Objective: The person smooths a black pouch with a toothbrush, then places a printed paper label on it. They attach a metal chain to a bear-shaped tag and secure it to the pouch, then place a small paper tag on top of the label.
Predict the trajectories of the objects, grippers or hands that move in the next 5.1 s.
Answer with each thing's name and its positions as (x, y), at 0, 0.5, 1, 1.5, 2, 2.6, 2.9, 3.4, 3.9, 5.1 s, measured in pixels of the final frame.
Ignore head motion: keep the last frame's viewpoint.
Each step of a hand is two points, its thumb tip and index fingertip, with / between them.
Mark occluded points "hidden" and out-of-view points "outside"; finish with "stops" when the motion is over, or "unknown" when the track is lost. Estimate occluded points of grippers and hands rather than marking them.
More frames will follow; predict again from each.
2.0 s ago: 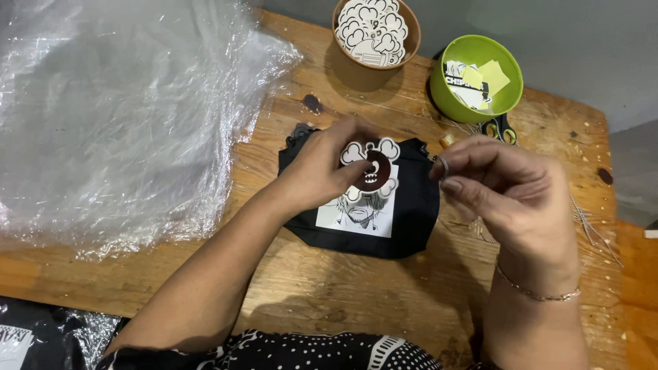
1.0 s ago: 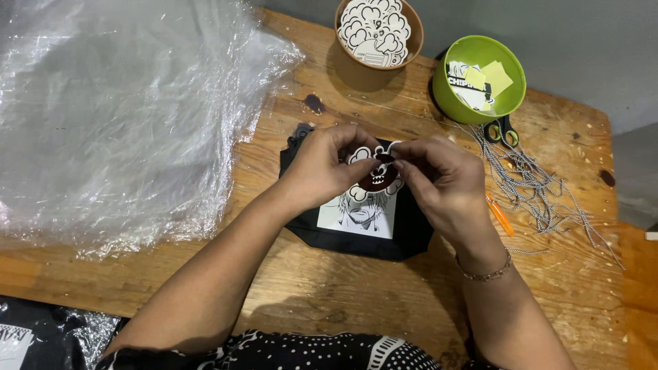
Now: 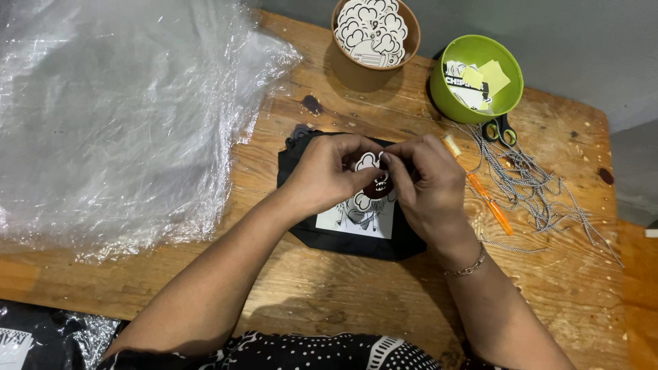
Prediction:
bear-shaped skull and crossbones tag: (375, 181) (377, 178) (376, 180) (386, 188) (383, 182) (383, 181) (377, 180) (369, 198) (365, 207) (368, 212)
metal ball chain: (383, 154) (380, 153) (383, 156) (390, 159) (382, 152) (384, 150) (382, 151) (368, 164) (368, 185) (370, 169)
left hand: (378, 170)/(384, 152) (377, 170)/(381, 151) (377, 173)/(368, 100) (378, 163)/(384, 162) (375, 154)/(381, 152) (380, 152)/(383, 150) (382, 151)/(387, 152) (354, 142)/(353, 147) (368, 149)/(359, 149) (366, 149)/(359, 148)
right hand: (388, 153)/(386, 150) (382, 153)/(384, 152) (385, 156)/(388, 148) (389, 164)/(392, 154) (389, 154)/(387, 146) (392, 153)/(390, 145) (387, 153)/(385, 144) (366, 179)/(362, 170) (380, 192)/(374, 189) (378, 165)/(375, 154)

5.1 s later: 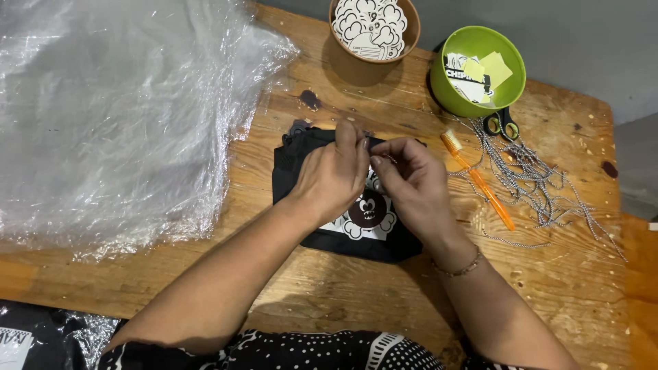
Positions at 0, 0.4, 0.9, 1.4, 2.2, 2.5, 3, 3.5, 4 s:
black pouch with white print: (352, 195) (352, 195) (342, 219) (339, 231) stops
bear-shaped skull and crossbones tag: (367, 209) (369, 210) (378, 225) (395, 253) (387, 235) stops
metal ball chain: (369, 164) (376, 169) (363, 199) (376, 218) (365, 196) (365, 194) (366, 194) (363, 188) (364, 188)
left hand: (365, 144)/(357, 143) (377, 156)/(369, 152) (336, 182)/(322, 171) (372, 157)/(365, 159) (360, 150)/(357, 154) (358, 142)/(359, 144) (353, 143)/(351, 151) (361, 142)/(364, 139) (354, 140)/(354, 141)
right hand: (376, 160)/(373, 149) (377, 161)/(372, 154) (362, 200)/(358, 198) (362, 206)/(364, 206) (360, 179)/(359, 177) stops

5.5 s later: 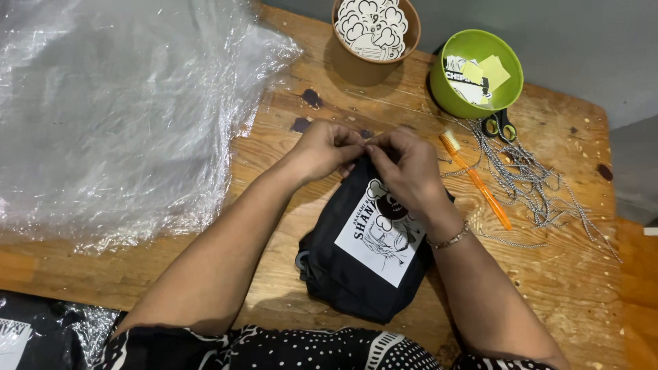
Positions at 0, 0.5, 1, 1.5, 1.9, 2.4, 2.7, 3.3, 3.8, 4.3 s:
right hand: (370, 148)/(368, 144) (371, 153)/(372, 149) (372, 155)/(374, 151) (378, 150)/(375, 148) (379, 155)/(381, 154) (380, 154)/(383, 154) (377, 154)/(381, 154) (372, 150)/(376, 153) (367, 147)/(373, 150) (365, 146)/(371, 149)

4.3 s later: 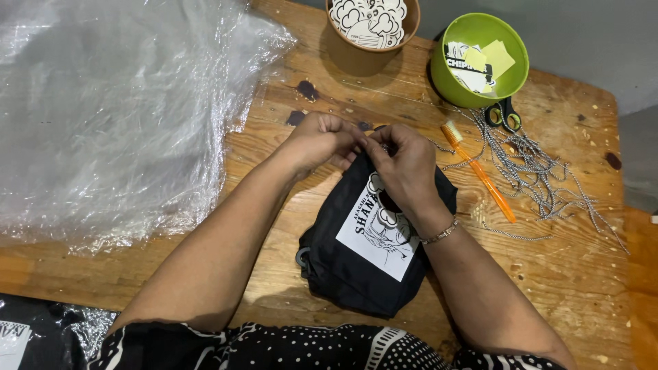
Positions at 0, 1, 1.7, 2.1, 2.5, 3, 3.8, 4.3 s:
metal ball chain: (362, 142) (356, 146) (353, 149) (352, 147) (364, 160) (365, 159) (375, 161) (368, 142)
left hand: (357, 140)/(364, 138) (355, 146)/(356, 149) (354, 143)/(356, 154) (350, 132)/(355, 147) (352, 120)/(347, 132) (351, 120)/(355, 133) (365, 132)/(369, 140) (365, 129)/(369, 139)
right hand: (362, 140)/(369, 142) (357, 143)/(364, 147) (355, 148)/(364, 148) (354, 148)/(364, 151) (383, 141)/(368, 140) (386, 155)/(370, 140) (377, 135)/(376, 128) (369, 142)/(364, 138)

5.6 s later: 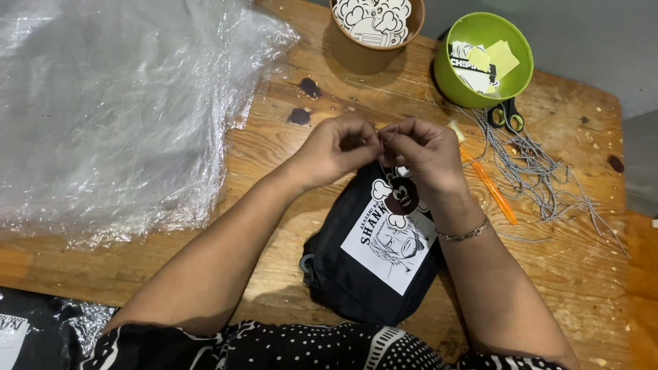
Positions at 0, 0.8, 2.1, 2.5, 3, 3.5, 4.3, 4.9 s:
metal ball chain: (383, 152) (373, 143) (379, 153) (376, 136) (382, 144) (385, 138) (382, 147) (378, 146)
left hand: (384, 152)/(381, 149) (373, 137)/(377, 136) (370, 147)/(369, 144) (371, 138)/(372, 140) (380, 138)/(378, 132) (380, 136)/(378, 125) (374, 143)/(371, 148) (379, 154)/(376, 135)
right hand: (385, 135)/(382, 131) (380, 142)/(373, 140) (385, 152)/(384, 143) (379, 145)/(381, 129) (379, 145)/(381, 137) stops

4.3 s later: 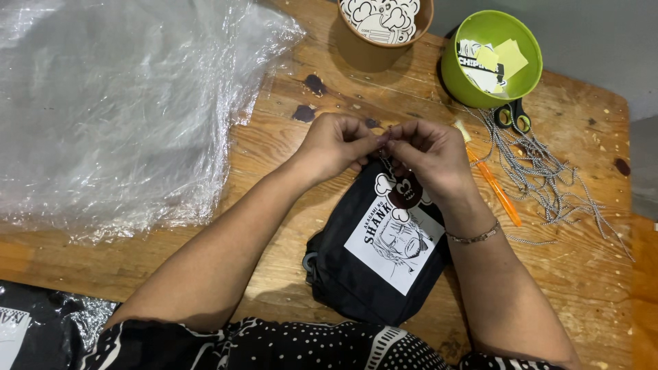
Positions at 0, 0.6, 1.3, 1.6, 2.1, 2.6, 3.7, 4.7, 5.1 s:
metal ball chain: (387, 145) (383, 144) (383, 145) (382, 136) (385, 151) (391, 155) (389, 138) (387, 132) (390, 129)
left hand: (379, 141)/(376, 146) (384, 152)/(381, 133) (383, 150)/(380, 148) (386, 143)/(380, 147) (382, 142)/(377, 144) (386, 147)/(378, 144) (386, 136)/(384, 137) stops
right hand: (386, 145)/(388, 137) (385, 145)/(387, 137) (383, 136)/(387, 126) (386, 167)/(390, 158) (397, 173)/(401, 165) (403, 163)/(406, 160) (385, 150)/(394, 123) (389, 140)/(394, 136) (393, 134)/(400, 128)

